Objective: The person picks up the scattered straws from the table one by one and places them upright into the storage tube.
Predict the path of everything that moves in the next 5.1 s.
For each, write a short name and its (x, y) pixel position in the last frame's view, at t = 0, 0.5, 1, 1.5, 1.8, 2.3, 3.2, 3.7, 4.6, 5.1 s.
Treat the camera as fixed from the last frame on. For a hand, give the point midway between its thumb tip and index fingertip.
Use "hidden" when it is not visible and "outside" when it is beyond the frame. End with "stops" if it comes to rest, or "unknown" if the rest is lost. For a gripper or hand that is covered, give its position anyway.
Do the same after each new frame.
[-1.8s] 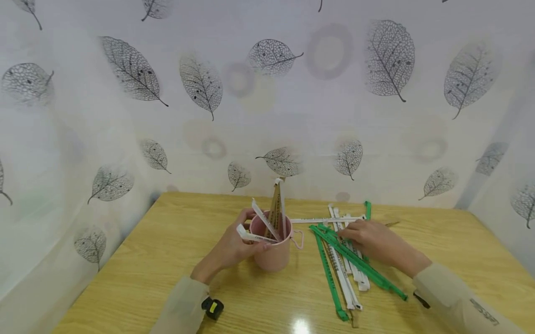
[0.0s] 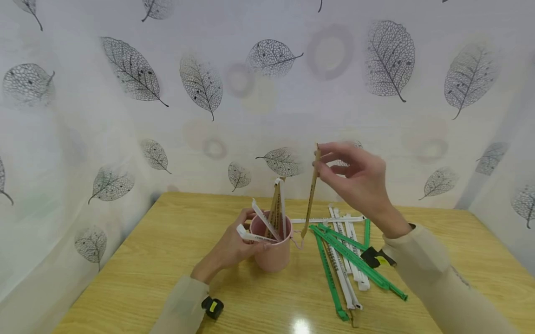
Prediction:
brown wrapped straw: (311, 193) (297, 190) (288, 204) (290, 215) (289, 217) (282, 208) stops
green wrapped straw: (359, 263) (359, 263) hidden hidden hidden hidden (360, 263) (360, 262) (349, 229) (329, 206)
right hand: (319, 161) (306, 160) (290, 184) (290, 198) (289, 203) (297, 200) (332, 235) (332, 235) (332, 204) (324, 176)

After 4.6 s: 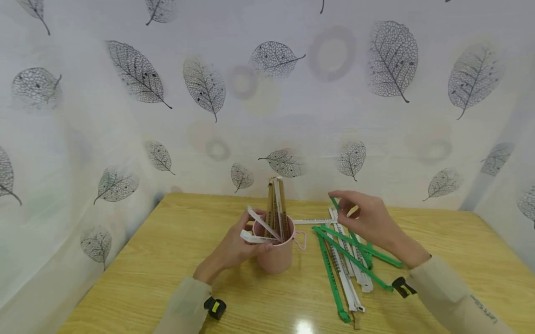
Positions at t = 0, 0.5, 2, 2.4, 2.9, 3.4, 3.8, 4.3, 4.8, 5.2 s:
green wrapped straw: (351, 230) (331, 207) (291, 206) (291, 210) (289, 211) stops
green wrapped straw: (363, 248) (363, 248) (363, 248) (363, 248) (363, 248) (363, 248) (363, 248) (360, 245) (359, 242) (359, 228)
right hand: (334, 205) (327, 177) (292, 186) (291, 194) (290, 198) (308, 198) (325, 222) (327, 232) (329, 227) (331, 208)

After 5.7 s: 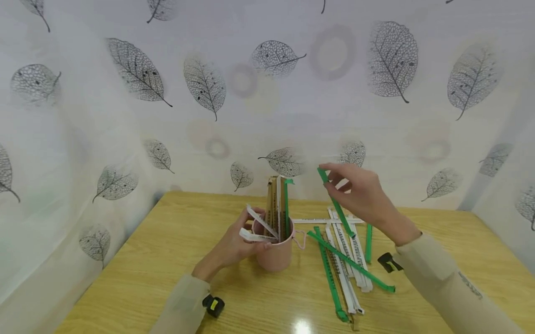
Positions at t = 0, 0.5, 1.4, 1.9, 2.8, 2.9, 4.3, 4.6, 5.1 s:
green wrapped straw: (337, 203) (309, 186) (290, 204) (289, 210) stops
green wrapped straw: (351, 263) (351, 263) (351, 263) (351, 263) (350, 261) (349, 262) (347, 222) (331, 198) (301, 182)
right hand: (324, 178) (312, 158) (292, 184) (290, 200) (309, 229) (311, 235) (326, 193) (322, 168) (304, 152)

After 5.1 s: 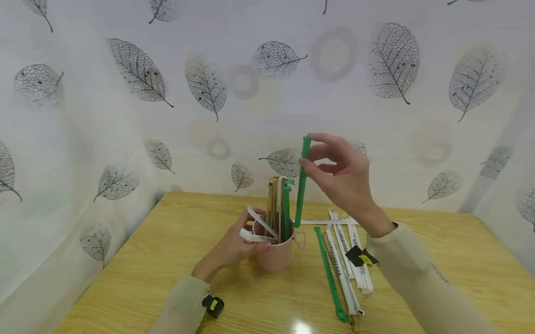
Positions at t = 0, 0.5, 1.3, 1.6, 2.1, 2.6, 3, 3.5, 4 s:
green wrapped straw: (302, 183) (293, 195) (291, 207) stops
white wrapped straw: (344, 272) (344, 272) (344, 272) (344, 272) (344, 272) (344, 272) (345, 272) (349, 271) (356, 243)
right hand: (305, 152) (294, 167) (291, 188) (290, 197) (297, 195) (319, 214) (326, 233) (329, 231) (341, 209)

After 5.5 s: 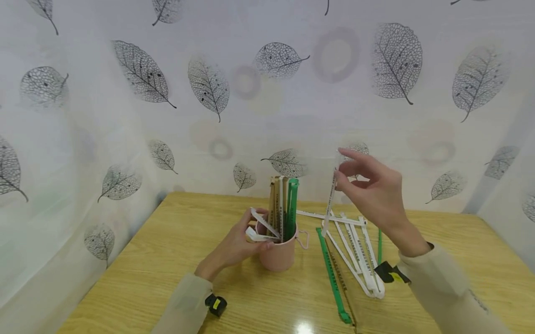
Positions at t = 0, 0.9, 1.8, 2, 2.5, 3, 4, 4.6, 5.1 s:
white wrapped straw: (331, 197) (295, 203) (295, 214) stops
white wrapped straw: (331, 218) (331, 218) hidden hidden hidden (331, 218) (338, 217) (365, 208) (363, 217)
right hand: (339, 165) (300, 175) (296, 203) (295, 205) (313, 199) (355, 211) (372, 222) (385, 202) (372, 196)

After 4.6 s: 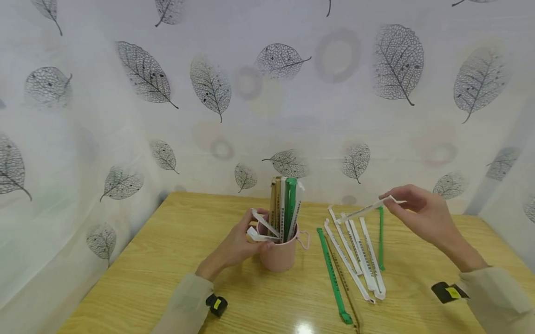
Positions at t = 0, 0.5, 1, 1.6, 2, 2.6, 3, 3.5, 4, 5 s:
white wrapped straw: (366, 209) (364, 217) (358, 214) (334, 187) (304, 186) (294, 207) stops
brown wrapped straw: (344, 283) (344, 283) (344, 283) (344, 283) (344, 283) (344, 283) (344, 283) (344, 283) (345, 282) (335, 255)
right hand: (386, 202) (373, 196) (364, 195) (344, 163) (315, 159) (298, 189) (295, 205) (308, 206) (350, 287) (333, 275)

